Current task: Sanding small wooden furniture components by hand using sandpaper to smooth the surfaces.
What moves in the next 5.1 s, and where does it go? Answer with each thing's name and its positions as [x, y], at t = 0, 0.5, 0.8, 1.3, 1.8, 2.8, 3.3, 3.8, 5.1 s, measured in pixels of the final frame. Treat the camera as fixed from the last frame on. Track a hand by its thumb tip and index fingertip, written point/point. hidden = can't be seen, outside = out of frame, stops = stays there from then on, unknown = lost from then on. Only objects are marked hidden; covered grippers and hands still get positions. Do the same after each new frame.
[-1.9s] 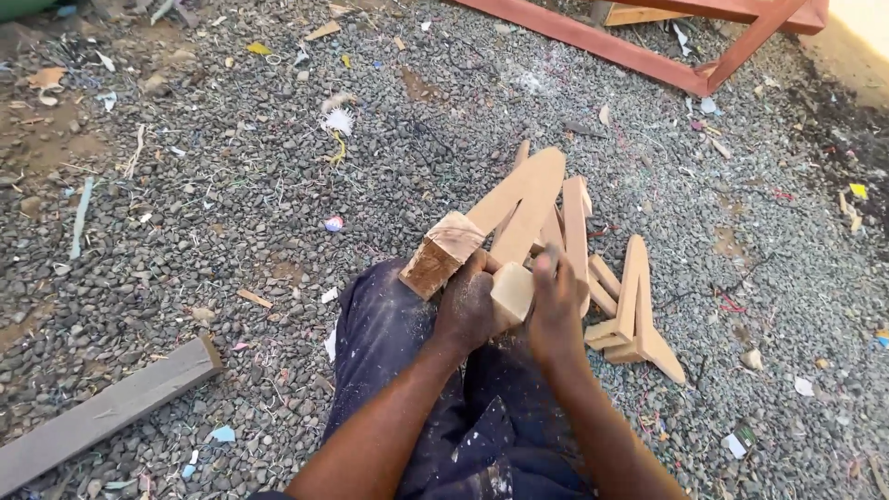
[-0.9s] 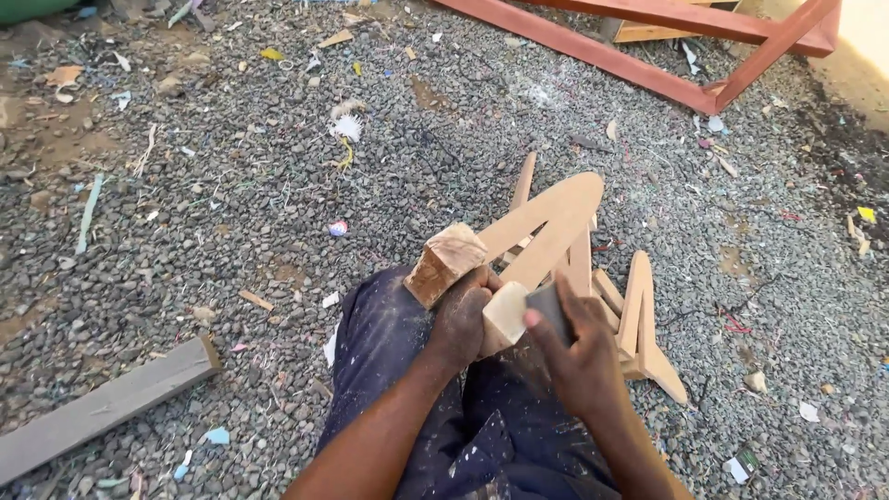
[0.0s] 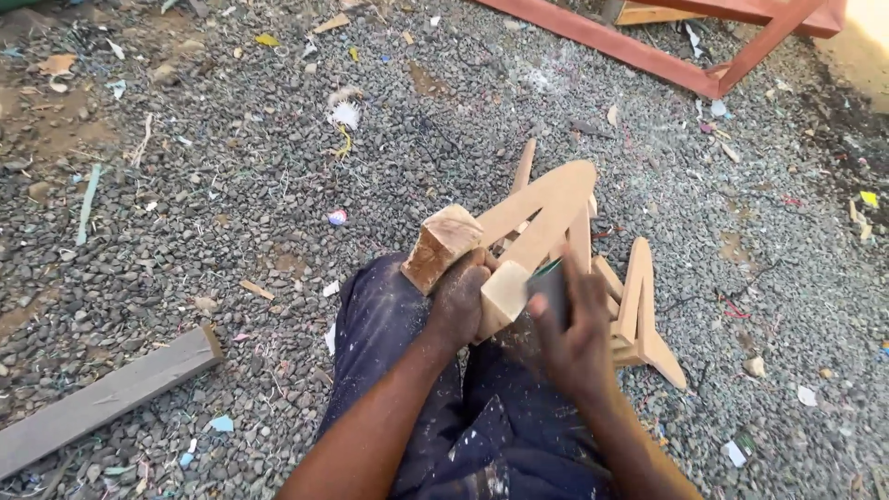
V-shaped wooden furniture leg with two blocks: [508, 225] [511, 231] [512, 230] [504, 230] [504, 229] [499, 224] [500, 225] [495, 227] [472, 250]
folded dark gray sandpaper: [547, 294] [552, 295] [530, 313] [574, 283] [518, 322] [534, 287] [539, 279] [539, 283] [541, 304]
left hand: [489, 278]/[507, 277] [490, 281]/[509, 281] [489, 276]/[505, 283] [490, 275]/[502, 279] [489, 278]/[500, 282] [487, 268]/[496, 276] [485, 264]/[496, 270] [485, 251]/[496, 275] [487, 240]/[482, 289]
right hand: [534, 298]/[563, 244] [534, 302]/[565, 255] [513, 331]/[538, 273] [558, 284]/[588, 245] [496, 336]/[525, 270] [528, 288]/[535, 246] [526, 282]/[549, 238] [521, 286]/[545, 239] [533, 291]/[567, 259]

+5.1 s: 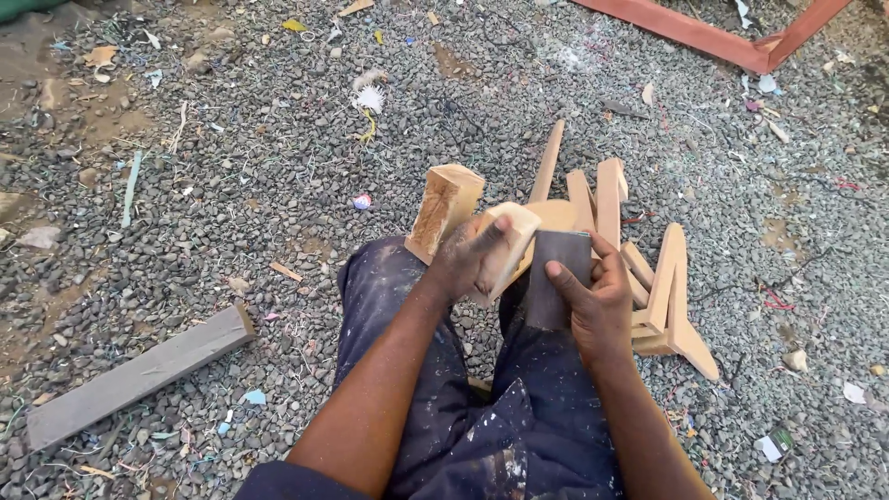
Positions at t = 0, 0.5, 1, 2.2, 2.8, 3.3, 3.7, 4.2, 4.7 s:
V-shaped wooden furniture leg with two blocks: [486, 222] [469, 231] [467, 231] [464, 248] [485, 246] [498, 242] [500, 231] [500, 242] [498, 246]
folded dark gray sandpaper: [557, 278] [544, 237] [505, 284] [542, 248] [581, 288] [570, 285] stops
left hand: [501, 211]/[495, 262] [431, 184]/[485, 202] [437, 188]/[478, 199] [469, 196]/[503, 230] [513, 239]/[519, 262] [533, 242]/[541, 270] [549, 240]/[548, 259] [533, 313]/[533, 267] [534, 322]/[533, 271]
right hand: [549, 264]/[585, 232] [539, 248]/[542, 210] [488, 297]/[498, 253] [551, 228]/[544, 218] [584, 263]/[596, 244] [554, 258]/[588, 245] [546, 258]/[566, 262] [553, 256]/[572, 263] [558, 257]/[587, 252]

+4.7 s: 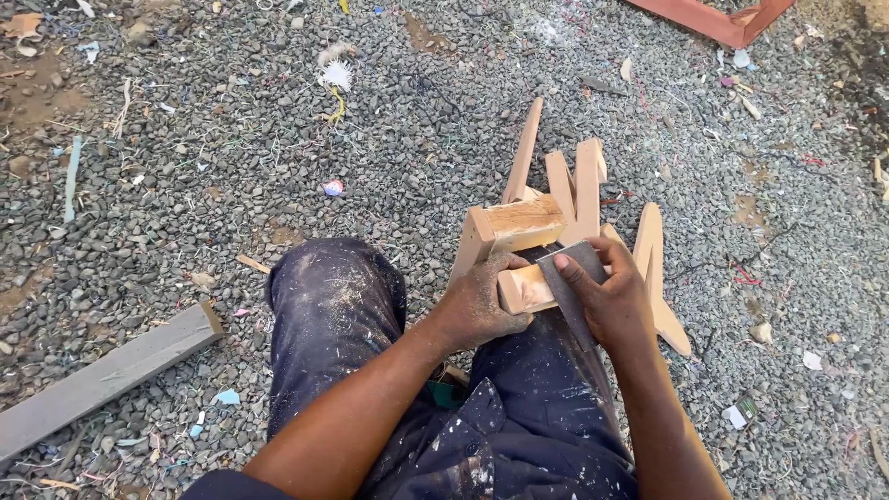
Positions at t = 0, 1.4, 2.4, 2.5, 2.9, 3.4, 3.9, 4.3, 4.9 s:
folded dark gray sandpaper: [571, 282] [543, 289] [562, 324] [541, 285] [531, 287] [543, 291] [559, 315] [535, 272] [538, 271]
left hand: [532, 323]/[530, 269] [542, 312]/[531, 274] [534, 300]/[520, 263] [537, 300]/[522, 264] [541, 300]/[526, 266] [541, 314]/[527, 266] [529, 316]/[529, 270] [535, 309]/[517, 270] [543, 308]/[521, 279]
right hand: [557, 256]/[585, 248] [508, 273]/[553, 270] [527, 303]/[566, 297] [513, 270]/[553, 264] [497, 271]/[542, 259] [510, 276]/[554, 267] [531, 291]/[571, 288] [505, 248]/[546, 243] [509, 251]/[549, 246]

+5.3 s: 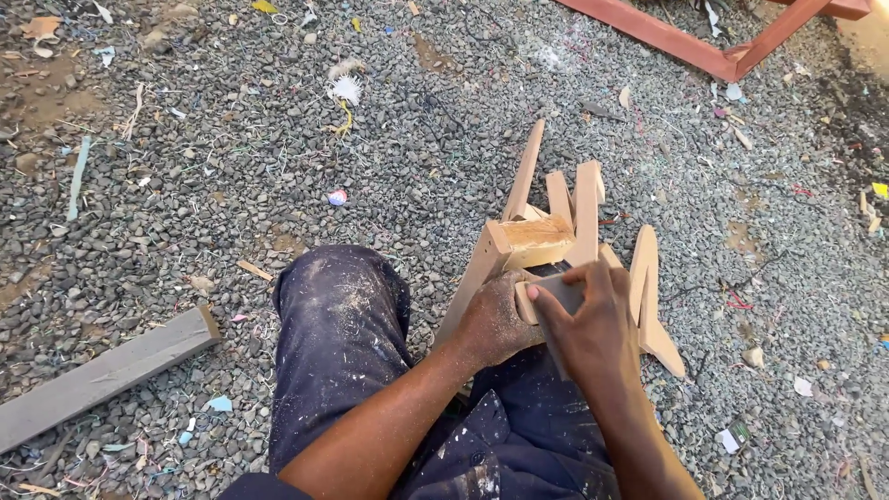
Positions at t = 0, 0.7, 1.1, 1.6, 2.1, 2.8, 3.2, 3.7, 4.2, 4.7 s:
folded dark gray sandpaper: [556, 306] [539, 285] [556, 314] [572, 340] [563, 333] [567, 339] [548, 304] [540, 289] [546, 289] [558, 316]
right hand: [529, 288]/[566, 282] [514, 267]/[553, 260] [525, 295]/[569, 287] [543, 323]/[586, 316] [532, 315]/[576, 307] [541, 325]/[584, 316] [517, 288]/[559, 281] [510, 268]/[550, 261] [515, 278]/[556, 267] [527, 295]/[570, 288]

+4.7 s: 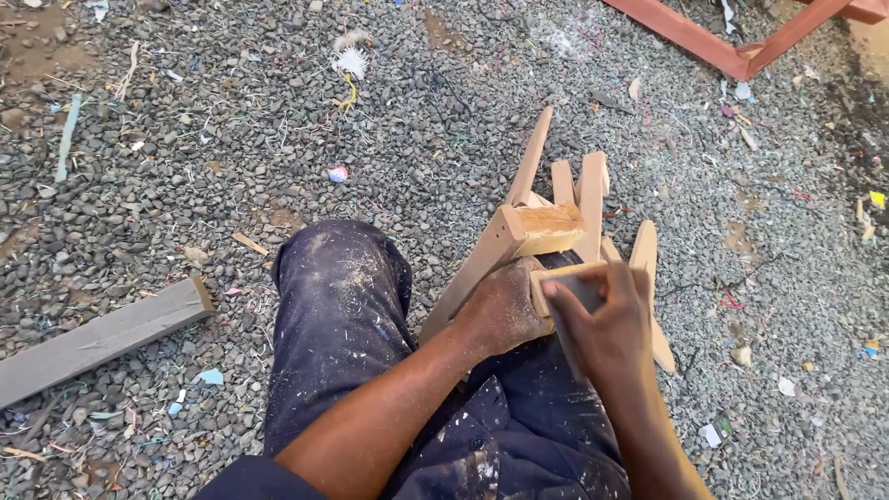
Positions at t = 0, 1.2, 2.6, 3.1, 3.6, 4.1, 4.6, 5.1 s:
folded dark gray sandpaper: [571, 306] [569, 284] [581, 325] [557, 270] [559, 278] [579, 324] [573, 302] [556, 268]
right hand: [541, 283]/[584, 278] [540, 290]/[563, 263] [556, 307]/[593, 305] [534, 248]/[570, 248] [531, 270]/[571, 262] [555, 308]/[592, 305] [543, 286]/[581, 278] [525, 251]/[563, 247]

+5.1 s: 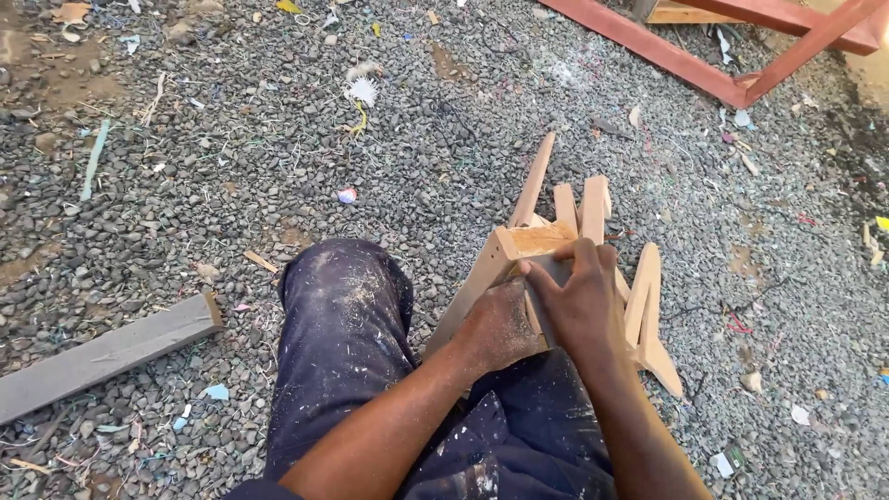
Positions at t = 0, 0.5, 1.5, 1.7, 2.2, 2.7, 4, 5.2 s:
folded dark gray sandpaper: [549, 283] [559, 298] [553, 315] [555, 308] [568, 320] [573, 331] [582, 344] [586, 331]
left hand: [561, 338]/[534, 303] [563, 335]/[538, 304] [556, 333]/[534, 298] [555, 333]/[535, 298] [553, 330]/[534, 297] [543, 334]/[528, 295] [553, 346]/[539, 304] [563, 340]/[536, 307]
right hand: [518, 267]/[556, 263] [533, 283]/[574, 278] [522, 297]/[559, 289] [522, 296]/[561, 287] [542, 306]/[582, 294] [547, 319]/[584, 307] [557, 332]/[589, 317] [549, 335]/[594, 315]

